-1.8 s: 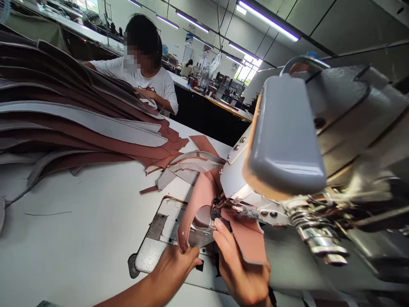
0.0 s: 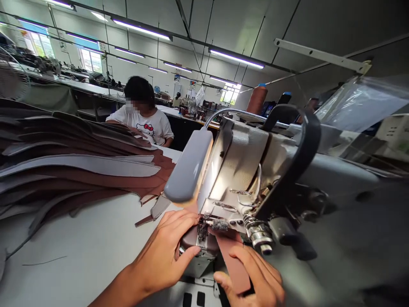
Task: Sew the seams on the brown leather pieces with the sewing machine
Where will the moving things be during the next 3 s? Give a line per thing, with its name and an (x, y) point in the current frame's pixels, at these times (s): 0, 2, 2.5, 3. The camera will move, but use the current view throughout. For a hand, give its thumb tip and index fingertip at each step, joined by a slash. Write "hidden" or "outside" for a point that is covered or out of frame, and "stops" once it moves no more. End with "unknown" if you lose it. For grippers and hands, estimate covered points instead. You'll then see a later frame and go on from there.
brown leather piece: (211, 227) (194, 215) stops

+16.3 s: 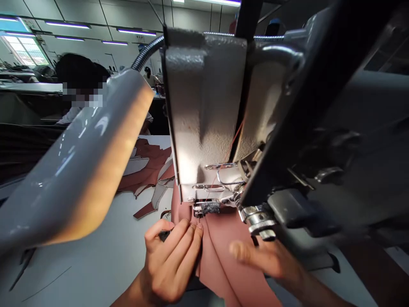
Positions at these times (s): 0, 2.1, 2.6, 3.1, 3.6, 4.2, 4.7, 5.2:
brown leather piece: (214, 239) (198, 214) (190, 209) (189, 202) (182, 204) (174, 191) (170, 192) (174, 190)
small black square patch: hidden (210, 264) (210, 264) (215, 269) (218, 271) (197, 230) (193, 223) (195, 222)
left hand: (197, 244)/(201, 234) (183, 235)/(196, 224) (184, 222)/(195, 219) (182, 225)/(196, 220) (170, 231)/(194, 220) (167, 234)/(190, 224) (163, 238)/(188, 224) (166, 233)/(187, 224)
right hand: (227, 240)/(219, 218) (226, 210)/(226, 209) unknown

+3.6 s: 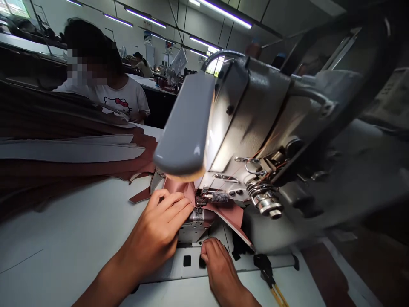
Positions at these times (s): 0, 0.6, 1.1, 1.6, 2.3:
brown leather piece: (189, 191) (182, 178) (180, 179) (183, 177) (182, 176)
small black square patch: (203, 261) (201, 214) (195, 210) (197, 210) hidden
left hand: (175, 214)/(198, 206) (170, 216)/(194, 209) (168, 219)/(194, 209) (170, 215)/(192, 209) (172, 213)/(195, 204)
right hand: (212, 251)/(204, 256) (216, 233)/(200, 228) (212, 229)/(192, 218) (215, 232)/(195, 220) (225, 234)/(208, 231)

